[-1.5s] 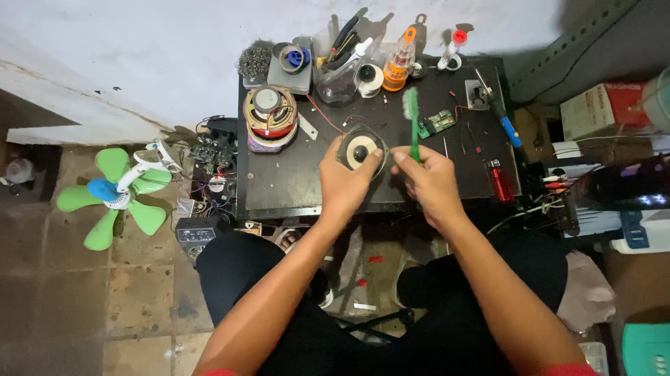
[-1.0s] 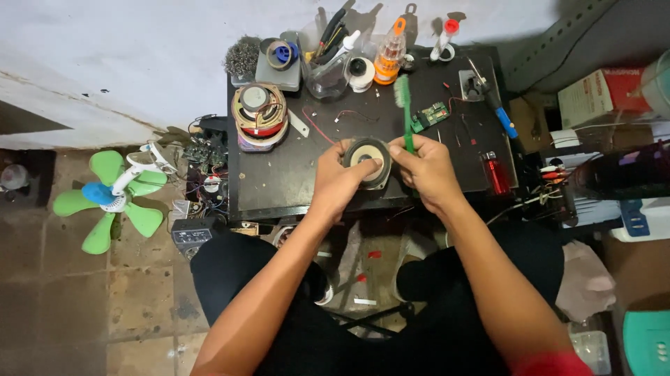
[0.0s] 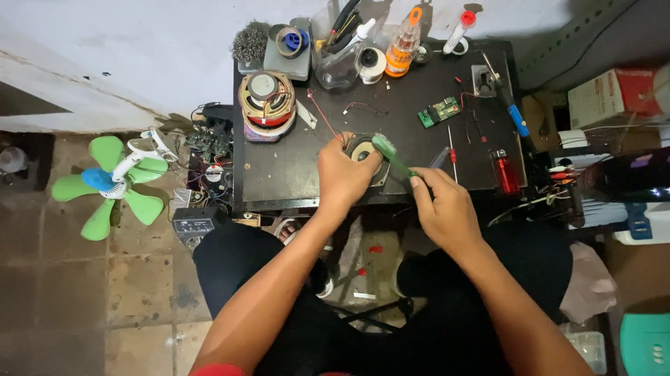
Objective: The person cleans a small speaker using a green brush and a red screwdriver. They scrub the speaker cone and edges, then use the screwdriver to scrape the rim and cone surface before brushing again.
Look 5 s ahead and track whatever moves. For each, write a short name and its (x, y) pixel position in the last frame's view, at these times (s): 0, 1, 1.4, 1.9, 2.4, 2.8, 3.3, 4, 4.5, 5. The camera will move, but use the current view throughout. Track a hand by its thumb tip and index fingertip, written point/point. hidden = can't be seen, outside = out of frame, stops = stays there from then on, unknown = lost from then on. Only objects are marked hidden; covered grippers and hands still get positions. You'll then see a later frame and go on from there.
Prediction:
small speaker with cream cone: (365, 159) (365, 156) (365, 153) (364, 150) (363, 149) (364, 151) (364, 152) (364, 152) (361, 149) (356, 146)
green brush: (396, 160) (403, 164) (402, 169) (420, 161) (403, 166) (408, 160) (398, 192) (395, 182) (376, 197) (389, 176)
left hand: (380, 152)/(369, 152) (376, 152)/(365, 148) (375, 147)/(364, 146) (378, 153)/(364, 138) (375, 154)/(364, 138) (374, 159)/(368, 139) (375, 147)/(371, 142) (368, 124)/(369, 149) (344, 108)/(366, 126) (328, 118)/(342, 120)
right hand: (416, 177)/(407, 170) (426, 184)/(419, 180) (427, 190)/(418, 185) (441, 184)/(432, 179) (425, 184)/(417, 178) (432, 176)/(424, 167) (427, 205)/(414, 201) (419, 199)/(409, 196) (397, 212)/(388, 209) (409, 194)/(400, 190)

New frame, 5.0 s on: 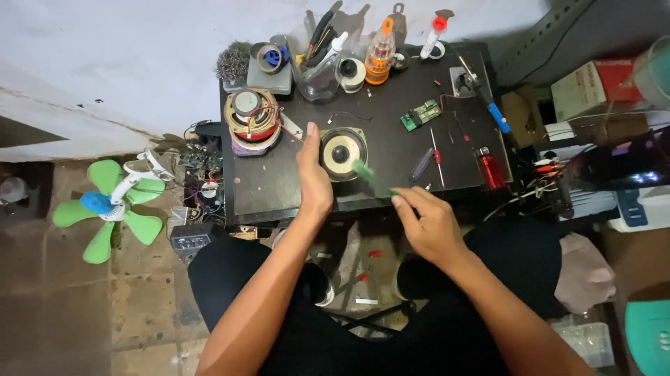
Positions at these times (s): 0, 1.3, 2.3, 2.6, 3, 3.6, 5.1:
small speaker with cream cone: (341, 154) (349, 148) (353, 150) (354, 152) (353, 152) (355, 154) (368, 144)
green brush: (375, 181) (391, 166) (394, 173) (401, 165) (403, 162) (407, 157) (412, 125)
left hand: (311, 129)/(326, 129) (366, 158)/(356, 133) (362, 165)/(362, 137) (363, 167)/(363, 139) (362, 167)/(361, 139) (365, 168)/(363, 143) (380, 158)/(369, 131)
right hand: (395, 197)/(386, 194) (413, 181)/(402, 179) (417, 187)/(412, 177) (424, 182)/(419, 170) (424, 178)/(420, 167) (431, 171)/(429, 161) (400, 156)/(394, 158)

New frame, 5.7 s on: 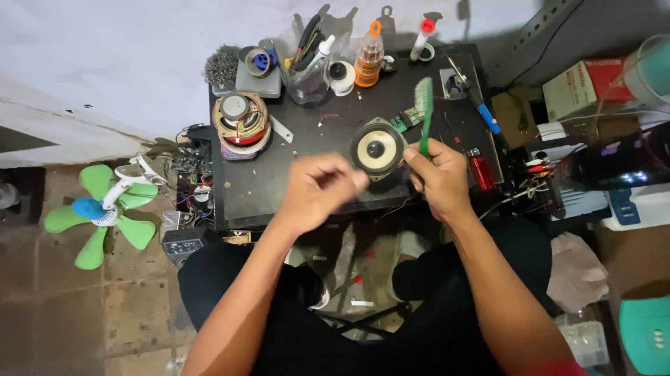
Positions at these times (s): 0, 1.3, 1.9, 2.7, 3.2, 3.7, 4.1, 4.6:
small speaker with cream cone: (376, 149) (347, 169) (340, 161) (338, 162) (326, 155) stops
green brush: (426, 118) (388, 137) (376, 175) (375, 172) (385, 193) (368, 165) (367, 181) (379, 166)
left hand: (367, 174)/(359, 182) (360, 170)/(355, 157) (353, 162)/(341, 147) (319, 138)/(337, 145) (302, 132)/(316, 132) (293, 124)/(332, 129) (290, 124)/(323, 142) (294, 116)/(325, 144)
right hand: (405, 151)/(403, 151) (400, 161)/(389, 163) (395, 194)/(391, 187) (394, 191)/(388, 183) (408, 211)/(403, 207) (388, 185)/(380, 179) (391, 198)/(386, 190) (404, 182)/(399, 170)

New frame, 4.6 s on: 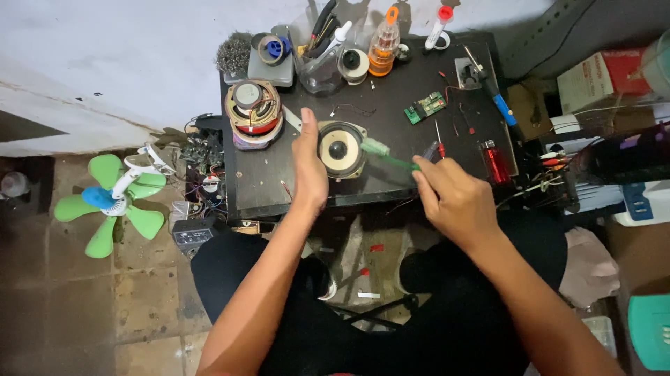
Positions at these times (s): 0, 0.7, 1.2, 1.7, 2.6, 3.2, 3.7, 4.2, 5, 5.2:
green brush: (392, 158) (399, 161) (393, 179) (401, 169) (403, 163) (380, 180) (399, 161) (381, 149) (397, 153) (365, 171)
left hand: (307, 105)/(337, 135) (324, 117)/(346, 141) (317, 118)/(361, 143) (300, 119)/(354, 136) (293, 130)/(351, 132) (285, 127)/(350, 134) (267, 123)/(338, 130) (289, 123)/(361, 122) (284, 120)/(353, 114) (285, 121)/(354, 115)
right hand: (417, 174)/(413, 162) (427, 173)/(422, 161) (413, 199)/(406, 188) (421, 190)/(415, 177) (426, 185)/(421, 171) (402, 190)/(398, 183) (421, 178)/(414, 172) (403, 162)/(411, 158) (421, 171)/(430, 168) (387, 183)/(394, 180)

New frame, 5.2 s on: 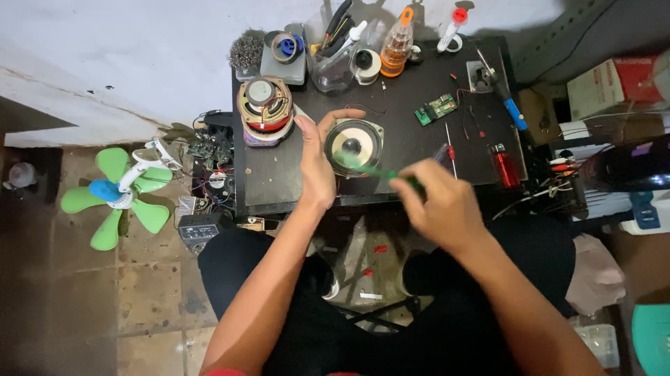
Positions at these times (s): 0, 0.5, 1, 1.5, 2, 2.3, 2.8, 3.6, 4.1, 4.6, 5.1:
small speaker with cream cone: (353, 146) (355, 150) (356, 152) (355, 148) (372, 172) (384, 173) (368, 207) (261, 155) (254, 154) (248, 152) (238, 154)
green brush: (373, 170) (397, 122) (384, 145) (419, 136) (411, 127) (441, 128) (413, 166) (415, 158) (429, 148) (386, 179) (380, 205)
left hand: (295, 118)/(363, 114) (296, 118)/(364, 109) (306, 124)/(372, 115) (294, 125)/(368, 111) (340, 132)/(387, 123) (391, 172)/(378, 126) (383, 238)/(365, 175) (278, 161)/(231, 119) (269, 165)/(219, 119) (260, 162)/(215, 120) (250, 164)/(197, 124)
right hand: (394, 182)/(401, 180) (417, 140)/(427, 138) (399, 160)/(408, 159) (416, 169)/(415, 165) (404, 166)/(403, 166) (413, 166)/(410, 169) (399, 201)/(395, 201) (433, 180)/(437, 172) (446, 171)/(448, 160) (410, 198)/(409, 194) (398, 230)/(396, 221)

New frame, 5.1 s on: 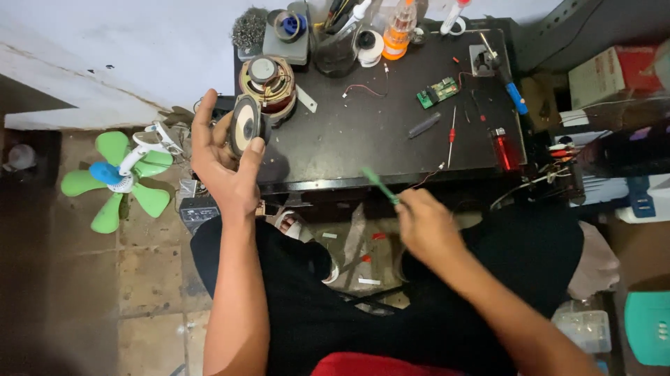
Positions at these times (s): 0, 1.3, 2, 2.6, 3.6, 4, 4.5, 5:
small speaker with cream cone: (244, 125) (59, 217) (153, 198) (187, 179) (224, 159) (192, 159) (182, 148) (176, 147)
green brush: (382, 187) (320, 177) (301, 168) (309, 173) (294, 171) (276, 190) (288, 180) (279, 198)
left hand: (256, 136)/(204, 94) (66, 259)/outside (163, 245)/(76, 155) (221, 206)/(118, 133) (250, 171)/(184, 122) (226, 181)/(143, 111) (213, 168)/(137, 99) (209, 170)/(129, 100)
right hand: (399, 211)/(397, 203) (343, 186)/(342, 185) (328, 170)/(326, 172) (333, 190)/(328, 179) (314, 185)/(311, 183) (295, 203)/(290, 197) (321, 203)/(315, 197) (299, 211)/(298, 206)

